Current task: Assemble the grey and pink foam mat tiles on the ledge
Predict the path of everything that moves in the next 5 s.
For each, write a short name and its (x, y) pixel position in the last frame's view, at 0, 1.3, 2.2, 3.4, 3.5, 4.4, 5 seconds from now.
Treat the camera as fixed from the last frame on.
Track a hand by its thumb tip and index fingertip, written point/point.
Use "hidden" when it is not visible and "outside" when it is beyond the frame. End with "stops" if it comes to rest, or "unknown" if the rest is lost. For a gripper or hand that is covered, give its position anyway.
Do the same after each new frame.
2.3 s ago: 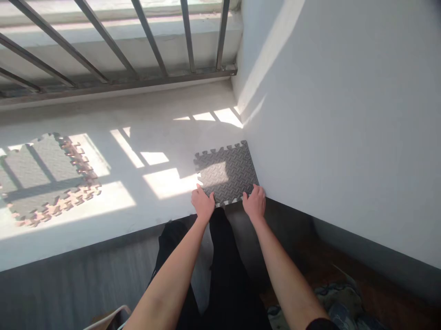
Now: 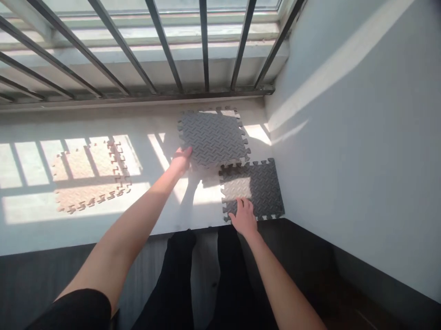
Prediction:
grey foam mat tile: (214, 138) (245, 140) stops
left hand: (193, 145)/(193, 146) (236, 166)/(229, 149) (237, 166)/(230, 152) (238, 176)/(236, 163) (238, 178)/(235, 164) (253, 181)/(252, 167) (252, 177)/(250, 165)
right hand: (232, 212)/(235, 199) (268, 176)/(269, 170) (269, 164)/(270, 160) (257, 173)/(258, 163) (256, 172)/(259, 163) (262, 173)/(265, 164) (254, 172)/(255, 162)

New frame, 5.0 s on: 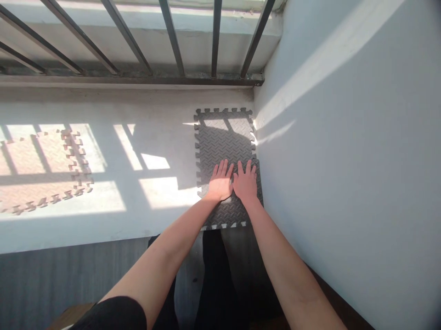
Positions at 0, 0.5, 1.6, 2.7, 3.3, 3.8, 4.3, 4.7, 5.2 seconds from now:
pink foam mat tile: (37, 169) (37, 169) (45, 171) (168, 200) stops
left hand: (233, 179)/(232, 165) (187, 170)/(187, 158) (11, 187)/(0, 191) (150, 212)/(130, 207) (155, 216)/(140, 208) (199, 212)/(199, 196) (199, 212)/(200, 197) (201, 218)/(206, 204) (201, 217)/(205, 201)
right hand: (235, 174)/(239, 162) (218, 175)/(228, 166) (70, 175)/(86, 168) (191, 211)/(198, 205) (195, 214)/(201, 206) (201, 219)/(202, 210) (200, 219)/(200, 211) (200, 234)/(201, 220) (202, 245)/(203, 229)

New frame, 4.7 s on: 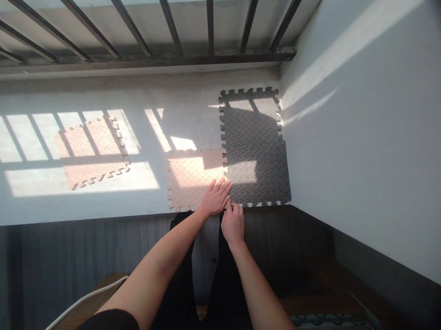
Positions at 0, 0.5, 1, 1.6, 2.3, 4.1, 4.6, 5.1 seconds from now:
pink foam mat tile: (93, 152) (93, 152) (93, 152) (93, 152) (93, 152) hidden (175, 116) (185, 121)
left hand: (228, 197)/(231, 185) (228, 197)/(230, 183) (229, 180)/(225, 165) (238, 166)/(228, 151) (216, 192)/(216, 173) unknown
right hand: (228, 212)/(227, 200) (230, 222)/(230, 208) (235, 206)/(237, 193) (232, 187)/(241, 175) (228, 198)/(242, 174) (229, 193)/(247, 173) (226, 195)/(245, 175) (224, 196)/(242, 175)

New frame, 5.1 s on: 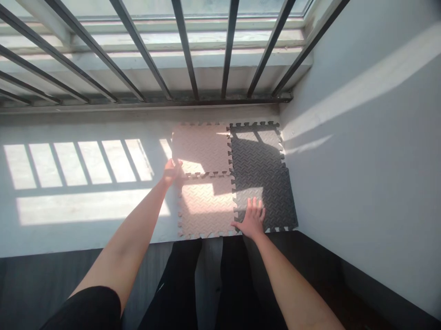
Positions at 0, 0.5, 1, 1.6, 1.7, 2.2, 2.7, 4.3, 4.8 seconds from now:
right hand: (232, 221)/(249, 199) (232, 220)/(249, 199) (231, 219)/(249, 200) (231, 220)/(248, 200) (231, 220)/(248, 200) (232, 221)/(248, 200) (226, 202)/(234, 188) unknown

